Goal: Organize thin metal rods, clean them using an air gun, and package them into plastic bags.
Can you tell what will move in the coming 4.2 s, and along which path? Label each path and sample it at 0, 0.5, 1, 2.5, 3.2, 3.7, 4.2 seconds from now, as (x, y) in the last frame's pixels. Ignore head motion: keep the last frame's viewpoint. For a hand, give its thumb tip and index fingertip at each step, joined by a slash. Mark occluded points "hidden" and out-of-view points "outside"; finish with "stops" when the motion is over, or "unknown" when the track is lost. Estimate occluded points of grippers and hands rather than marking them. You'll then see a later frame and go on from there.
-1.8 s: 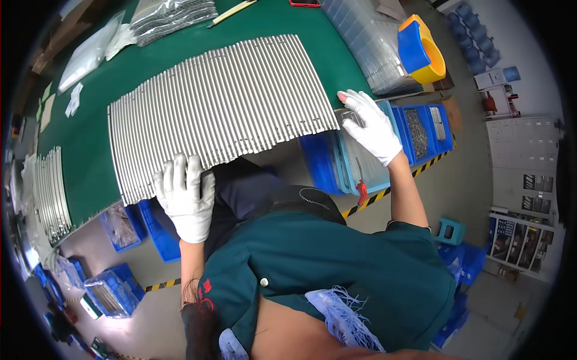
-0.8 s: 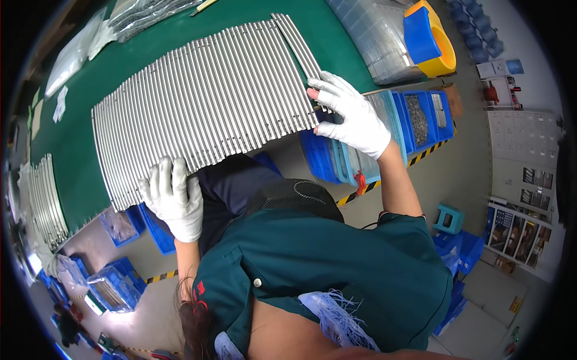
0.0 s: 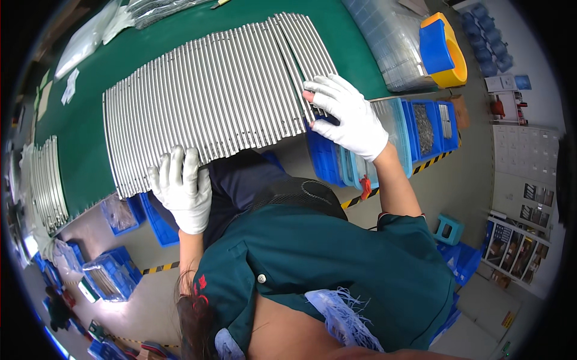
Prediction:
row of thin metal rods: (257, 81) (257, 82) (273, 78) (282, 68) (284, 66) (283, 58) (283, 58)
set of three metal rods: (110, 146) (110, 146) (110, 146) (110, 146) (110, 146) (110, 146) (121, 140)
left hand: (200, 168)/(193, 148) (201, 167)/(194, 148) (204, 168)/(197, 148) (205, 163)/(203, 147) (209, 161)/(205, 144) (163, 178)/(157, 160) (88, 130)/(95, 108)
right hand: (311, 130)/(306, 95) (301, 133)/(291, 99) (291, 133)/(277, 100) (248, 148)/(226, 113) (229, 153)/(203, 121) (218, 154)/(193, 125) (212, 155)/(180, 132)

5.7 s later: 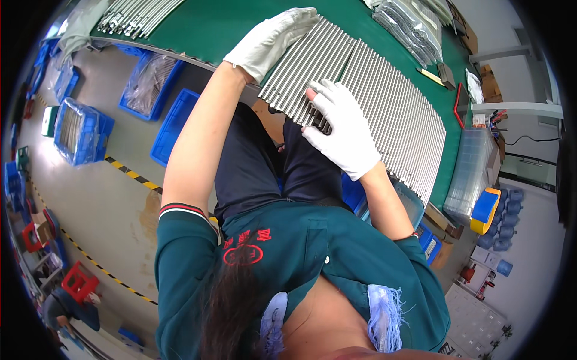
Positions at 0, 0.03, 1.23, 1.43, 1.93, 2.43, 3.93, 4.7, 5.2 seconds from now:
bundle of thin metal rods: (337, 85) (336, 85) (335, 82) (336, 77) (352, 90) stops
set of three metal rods: (290, 58) (290, 58) (291, 58) (289, 53) (290, 48) (248, 14) (210, 14) stops
left hand: (292, 13)/(312, 10) (293, 13)/(312, 10) (300, 15)/(316, 12) (291, 15)/(303, 8) (265, 71)/(272, 57) (235, 35)/(250, 24) (329, 23)/(331, 13) (323, 23)/(325, 14) unknown
right hand: (314, 127)/(312, 91) (312, 125)/(310, 90) (285, 110)/(285, 71) (283, 107)/(291, 70) (278, 99)/(296, 62) (320, 132)/(323, 94) outside outside outside

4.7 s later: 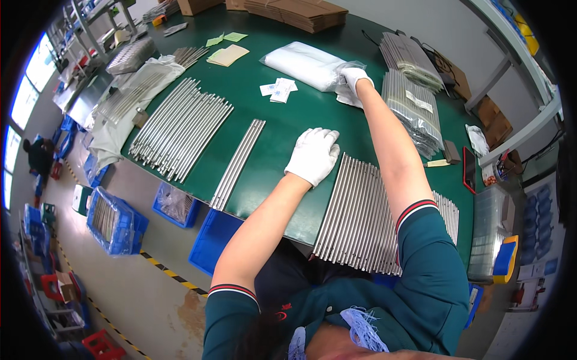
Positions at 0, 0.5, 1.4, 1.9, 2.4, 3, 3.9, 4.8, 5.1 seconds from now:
clear plastic bag: hidden (308, 69) (409, 44) (427, 149) (342, 174) (365, 217) (383, 234) (388, 244) (405, 233)
right hand: (337, 71)/(338, 75) (333, 66)/(328, 73) (442, 11)/(437, 9) (517, 182)/(507, 185) (460, 262)/(433, 225) (377, 277)/(367, 277) (370, 283)/(372, 275) (365, 296)/(364, 291) (365, 336)/(366, 325)

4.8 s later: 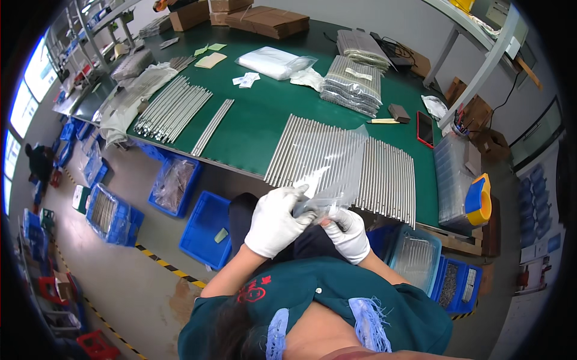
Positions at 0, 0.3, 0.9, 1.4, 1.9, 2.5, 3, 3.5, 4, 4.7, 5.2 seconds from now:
bundle of thin metal rods: (318, 158) (318, 158) (318, 158) (318, 158) (318, 158) (318, 158) (318, 158) (312, 165) (314, 168) (312, 174) (325, 178)
clear plastic bag: (332, 175) (347, 166) (321, 166) (301, 156) (205, 119) (206, 138) (224, 138) stops
left hand: (303, 210)/(305, 194) (323, 199)/(324, 185) (280, 176)/(284, 158) (257, 156)/(256, 134) (161, 134)/(156, 115) (203, 171)/(177, 153) (221, 172)/(217, 158) (314, 130)/(312, 122) (317, 135)/(313, 126) (267, 184)/(287, 167) (332, 211)/(333, 207)
right hand: (318, 224)/(317, 221) (318, 256)/(310, 231) (363, 196)/(354, 183) (333, 203)/(323, 187) (340, 209)/(341, 187) (353, 207)/(354, 190) (348, 204)/(350, 184) (320, 135)/(327, 123) (317, 137)/(324, 129) (347, 218)/(340, 183) (330, 207)/(326, 175)

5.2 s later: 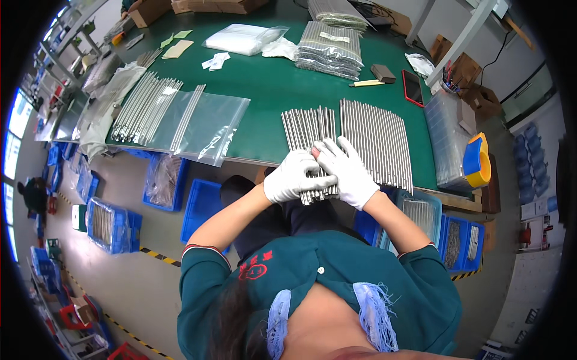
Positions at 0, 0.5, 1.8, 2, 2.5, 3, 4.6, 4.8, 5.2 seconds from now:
bundle of thin metal rods: (312, 151) (306, 82) (289, 109) (288, 109) (295, 185) (289, 198) (300, 202) (294, 199) (294, 198)
red air gun: hidden hidden hidden hidden hidden hidden (392, 271) (405, 276) (380, 231)
left hand: (324, 184)/(324, 180) (320, 58)/(317, 49) (315, 107)/(300, 82) (314, 112)/(298, 86) (306, 187)/(304, 166) (296, 202)/(292, 190) (301, 209)/(302, 194) (297, 208)/(299, 191) (298, 203)/(298, 186)
right hand: (322, 180)/(313, 147) (312, 76)/(301, 81) (259, 76)/(263, 66) (263, 71)/(258, 63) (286, 171)/(269, 162) (287, 191)/(282, 182) (385, 276)/(395, 275) (398, 279)/(408, 275) (376, 243)/(381, 221)

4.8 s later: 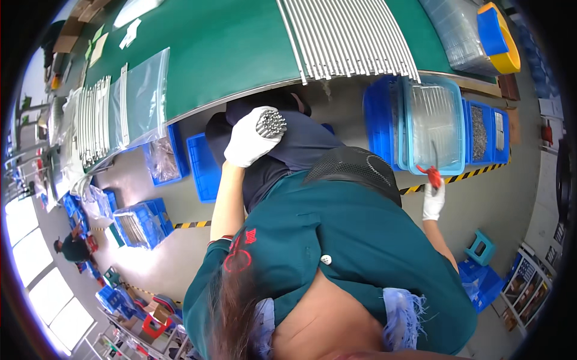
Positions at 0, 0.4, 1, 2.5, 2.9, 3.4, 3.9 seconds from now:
red air gun: (434, 176) (387, 138) (348, 116) (355, 126) (356, 126) (359, 121) (361, 127)
right hand: (426, 181)/(437, 174) (384, 155)/(386, 123) (349, 128)/(348, 114) (356, 135)/(352, 124) (356, 136)/(353, 127) (359, 135)/(357, 125) (362, 136)/(359, 126)

